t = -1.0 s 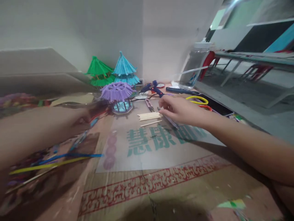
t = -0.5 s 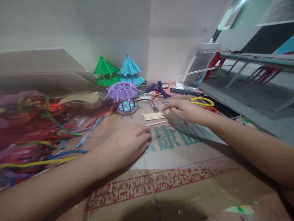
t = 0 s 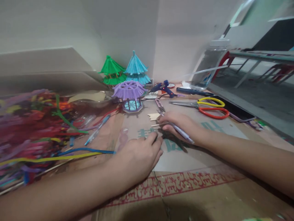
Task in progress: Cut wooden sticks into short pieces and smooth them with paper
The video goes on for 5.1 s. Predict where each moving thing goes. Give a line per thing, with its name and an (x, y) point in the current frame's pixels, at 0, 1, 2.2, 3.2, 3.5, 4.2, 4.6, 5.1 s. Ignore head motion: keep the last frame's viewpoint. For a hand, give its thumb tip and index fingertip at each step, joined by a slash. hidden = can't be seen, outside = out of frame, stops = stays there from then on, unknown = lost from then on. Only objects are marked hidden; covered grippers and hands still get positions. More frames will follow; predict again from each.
purple pen: (179, 131) (171, 128) hidden (171, 127) (171, 127) (176, 119) (171, 128) (172, 130)
left hand: (159, 150)/(161, 139) (74, 123)/(66, 127) (153, 151)/(161, 145) (168, 152)/(161, 133) (166, 153)/(163, 133) (167, 152)/(162, 135) (167, 151)/(161, 135) (166, 149)/(161, 134)

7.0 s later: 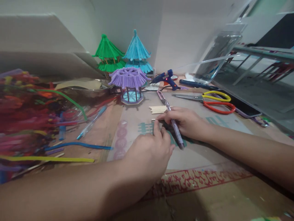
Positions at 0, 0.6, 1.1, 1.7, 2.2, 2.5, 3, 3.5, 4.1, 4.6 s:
purple pen: (175, 125) (174, 124) (192, 123) (193, 118) (189, 121) (188, 122) (188, 122) (189, 121) (192, 121) (182, 126)
left hand: (170, 145)/(163, 128) (164, 145)/(163, 142) (167, 145)/(162, 138) (163, 146)/(159, 145) (168, 143)/(165, 133) (168, 144)/(165, 133) (166, 145)/(163, 140) (165, 143)/(163, 134) (166, 142)/(160, 135) (168, 146)/(166, 132)
right hand: (166, 123)/(167, 126) (164, 124)/(168, 126) (167, 116)/(170, 116) (167, 119)/(173, 119) (166, 121)/(172, 121) (166, 121)/(172, 121) (166, 120)/(171, 121) (166, 120)/(171, 122) (165, 116)/(165, 118) (162, 120)/(157, 120)

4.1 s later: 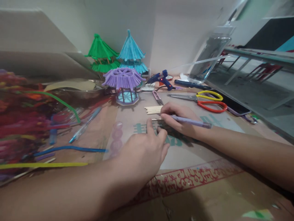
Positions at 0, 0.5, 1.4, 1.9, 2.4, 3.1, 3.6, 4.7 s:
purple pen: (187, 120) (177, 126) (176, 127) (176, 127) (180, 125) (185, 114) stops
left hand: (162, 142)/(157, 135) (164, 145)/(162, 132) (163, 145)/(161, 134) (160, 145)/(159, 140) (160, 146)/(158, 142) (163, 144)/(158, 140) (161, 143)/(158, 135) (162, 143)/(159, 137)
right hand: (161, 117)/(161, 118) (157, 120)/(153, 120) (157, 121)/(151, 122) (157, 122)/(150, 121) (157, 118)/(154, 119) (161, 115)/(169, 118) stops

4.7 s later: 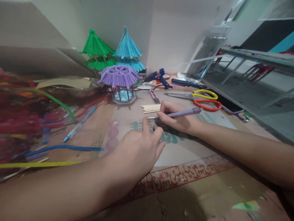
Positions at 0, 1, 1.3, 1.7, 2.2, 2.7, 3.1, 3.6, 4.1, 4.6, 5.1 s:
purple pen: (179, 114) (180, 114) (180, 115) (180, 114) (181, 114) (181, 113) (180, 113) (179, 107) (168, 102) (165, 101) (165, 101)
left hand: (158, 141)/(155, 135) (157, 142)/(154, 134) (158, 142)/(154, 133) (158, 141)/(154, 132) (159, 142)/(154, 133) (159, 141)/(155, 133) (158, 142)/(155, 138) (150, 127)/(144, 123) (152, 111)/(150, 110) (150, 109)/(146, 109) (150, 112)/(147, 111)
right hand: (157, 114)/(164, 116) (157, 114)/(164, 116) (157, 115)/(163, 117) (157, 115)/(164, 116) (157, 114)/(164, 116) (157, 114)/(164, 116) (157, 112)/(164, 115) (168, 101)/(162, 99) (179, 103)/(178, 104) (160, 113)/(159, 116) (160, 112)/(159, 110)

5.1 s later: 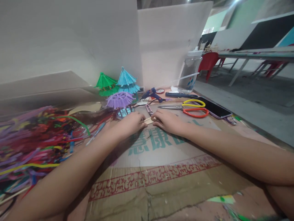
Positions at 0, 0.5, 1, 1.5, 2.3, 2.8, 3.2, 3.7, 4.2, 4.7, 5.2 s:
bunch of short wooden sticks: (148, 121) (148, 119) (150, 120) (150, 119) (156, 112) (165, 109) (165, 108) (164, 109) (159, 111) (155, 115) (156, 118)
left hand: (146, 124)/(144, 123) (145, 122)/(141, 123) (148, 124)/(143, 123) (145, 124)/(144, 124) (155, 123)/(156, 121) (145, 139)/(142, 131) (125, 135)/(124, 136) (93, 104)/(90, 105) (146, 118)/(146, 112) (152, 117)/(154, 116) (151, 115)/(154, 115)
right hand: (154, 123)/(153, 121) (153, 119)/(152, 115) (155, 115)/(156, 113) (155, 113)/(155, 111) (148, 113)/(146, 114) (160, 104)/(161, 107) (160, 106)/(161, 108) (158, 107)/(159, 109) (153, 112)/(154, 109) (145, 121)/(149, 125) (148, 119)/(147, 124)

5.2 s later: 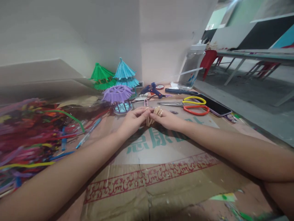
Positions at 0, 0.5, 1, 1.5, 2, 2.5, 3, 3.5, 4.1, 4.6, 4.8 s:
bunch of short wooden sticks: (155, 115) (154, 116) (156, 117) (159, 111) (155, 113) (144, 114) (144, 116) (146, 117) (150, 115) stops
left hand: (152, 110)/(154, 111) (154, 112)/(154, 118) (153, 111)/(154, 115) (153, 114)/(153, 106) (157, 124)/(158, 117) (141, 116)/(139, 117) (139, 117)/(142, 116) (139, 120)/(141, 116) (144, 118)/(143, 122) (147, 119)/(146, 122) (146, 117)/(146, 121)
right hand: (148, 115)/(146, 120) (144, 120)/(150, 126) (149, 112)/(142, 117) (153, 104)/(150, 112) (150, 108)/(142, 117) (157, 110)/(155, 108) (153, 119)/(149, 113) (153, 119)/(149, 115) (177, 96)/(177, 95) (175, 95)/(175, 89) (179, 99)/(178, 93)

